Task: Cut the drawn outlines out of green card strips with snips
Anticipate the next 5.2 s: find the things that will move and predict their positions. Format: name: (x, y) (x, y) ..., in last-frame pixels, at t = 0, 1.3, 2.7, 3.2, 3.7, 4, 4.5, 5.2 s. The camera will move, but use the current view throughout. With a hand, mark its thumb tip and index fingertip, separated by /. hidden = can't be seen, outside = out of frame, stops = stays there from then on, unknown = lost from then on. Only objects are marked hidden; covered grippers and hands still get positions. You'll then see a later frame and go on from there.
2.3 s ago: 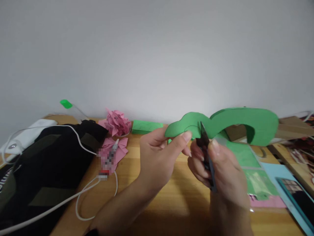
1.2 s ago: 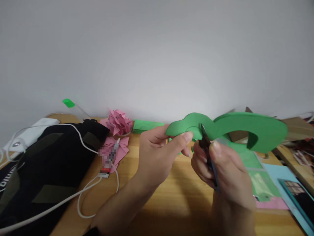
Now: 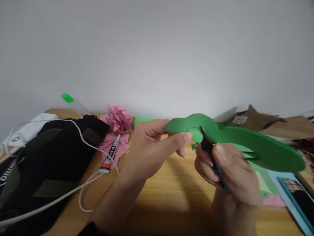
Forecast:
folded green card strip with drawn outlines: (198, 125) (176, 116) (203, 129) (198, 119) (201, 124) (197, 121) (198, 118) (193, 116)
dark thread snips: (212, 156) (224, 185) (278, 106) (220, 172) (217, 160) (212, 158) (216, 164) (206, 167)
left hand: (198, 134)/(190, 151) (175, 121)/(168, 138) (193, 131)/(187, 148) (188, 124)/(183, 146) (195, 129)/(188, 149) (192, 126)/(187, 147) (189, 124)/(185, 143) (186, 121)/(186, 139)
right hand: (217, 143)/(214, 173) (235, 177)/(227, 193) (236, 116)/(232, 130) (221, 150)/(195, 170) (218, 133)/(199, 163) (214, 135)/(190, 159) (211, 138)/(189, 145) (205, 142)/(176, 136)

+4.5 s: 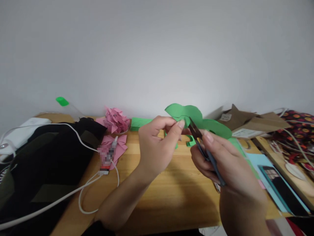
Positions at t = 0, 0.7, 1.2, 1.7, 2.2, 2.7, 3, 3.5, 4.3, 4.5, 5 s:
folded green card strip with drawn outlines: (189, 115) (186, 114) (186, 114) (188, 118) (189, 120) (189, 120) (191, 121) (192, 121) stops
dark thread snips: (205, 151) (198, 154) (203, 148) (206, 145) (206, 146) (207, 146) (209, 148) (212, 151) (212, 152) (212, 152) (214, 155)
left hand: (183, 121)/(181, 137) (180, 118)/(181, 133) (181, 120)/(180, 136) (185, 124)/(180, 140) (190, 126)/(182, 143) (189, 126)/(186, 143) (191, 126)/(185, 145) (197, 129)/(186, 149) (193, 130)/(186, 151) (195, 129)/(186, 152) (199, 131)/(185, 154)
right hand: (200, 131)/(183, 139) (196, 134)/(172, 132) (200, 127)/(181, 138) (202, 123)/(191, 146) (204, 125)/(193, 148) (204, 127)/(194, 151) (207, 128)/(198, 154) (209, 129)/(201, 157) (208, 131)/(202, 160) (208, 131)/(202, 160) (209, 133)/(211, 167)

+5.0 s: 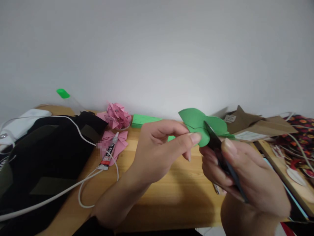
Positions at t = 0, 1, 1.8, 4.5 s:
folded green card strip with drawn outlines: (202, 124) (203, 131) (201, 134) (210, 137)
dark thread snips: (224, 159) (231, 167) (228, 166) (241, 129)
left hand: (210, 132)/(192, 157) (216, 145)/(194, 163) (207, 149)/(186, 165) (208, 136)/(196, 152)
right hand: (221, 135)/(219, 171) (228, 148)/(244, 187) (223, 149)/(239, 188) (209, 137)/(222, 147)

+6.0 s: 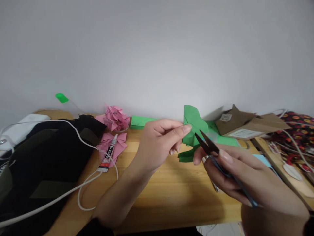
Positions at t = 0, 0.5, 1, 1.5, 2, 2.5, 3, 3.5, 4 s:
folded green card strip with drawn outlines: (195, 127) (197, 130) (198, 129) (199, 127) (199, 127) (199, 128) (199, 130) (199, 134) (197, 140)
left hand: (196, 126)/(179, 148) (197, 133)/(186, 151) (195, 134)/(182, 150) (195, 132)/(180, 151) (196, 132)/(180, 152) (200, 140)/(177, 154) (202, 140)/(174, 154) (196, 144)/(172, 156) (203, 152)/(166, 158)
right hand: (213, 147)/(203, 167) (214, 137)/(203, 166) (209, 138)/(212, 172) (210, 137)/(216, 172) (211, 139)/(224, 176) (212, 143)/(226, 179) (211, 143)/(232, 181) (213, 149)/(237, 187) (213, 152)/(241, 190)

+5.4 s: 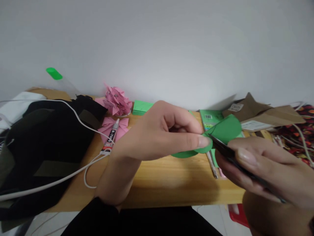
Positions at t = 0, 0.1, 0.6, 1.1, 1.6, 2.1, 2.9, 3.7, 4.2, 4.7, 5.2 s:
folded green card strip with drawn outlines: (220, 132) (219, 133) (220, 133) (220, 133) (221, 132) (216, 125) (223, 121) (229, 123) stops
dark thread snips: (241, 165) (240, 165) (240, 165) (240, 165) (239, 164) (253, 166) (230, 157) (230, 150) stops
left hand: (205, 147)/(186, 152) (205, 145)/(187, 151) (206, 147)/(186, 153) (222, 147)/(188, 152) (232, 150)/(191, 154) (231, 130)/(189, 142) (230, 133)/(202, 151) (242, 139)/(221, 151) (246, 136)/(215, 151) (246, 134)/(213, 149) (251, 131)/(213, 150)
right hand: (237, 145)/(254, 185) (237, 145)/(254, 185) (236, 145)/(253, 184) (237, 146)/(250, 184) (235, 145)/(248, 185) (255, 146)/(232, 179) (231, 141)/(211, 158) (236, 130)/(223, 161) (234, 129)/(227, 160) (236, 129)/(228, 161) (236, 127)/(226, 160)

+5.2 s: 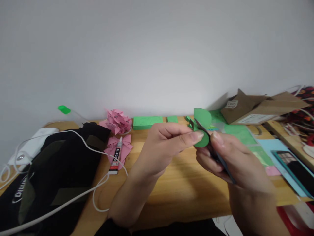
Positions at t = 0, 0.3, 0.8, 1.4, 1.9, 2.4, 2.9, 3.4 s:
folded green card strip with drawn outlines: (202, 128) (201, 128) (200, 127) (200, 126) (200, 126) (203, 128) (205, 163) (199, 177)
dark thread snips: (215, 152) (214, 152) (212, 151) (211, 151) (211, 151) (215, 153) (225, 191) (217, 201)
left hand: (218, 134)/(196, 155) (217, 131)/(197, 155) (212, 130)/(190, 153) (209, 129)/(196, 150) (215, 132)/(194, 151) (221, 135)/(195, 153) (219, 173)/(200, 184) (209, 186)/(197, 196)
right hand: (212, 131)/(216, 163) (211, 130)/(216, 162) (208, 129)/(213, 158) (207, 128)/(209, 159) (207, 130)/(209, 160) (210, 131)/(217, 162) (211, 165)/(222, 193) (204, 177)/(216, 205)

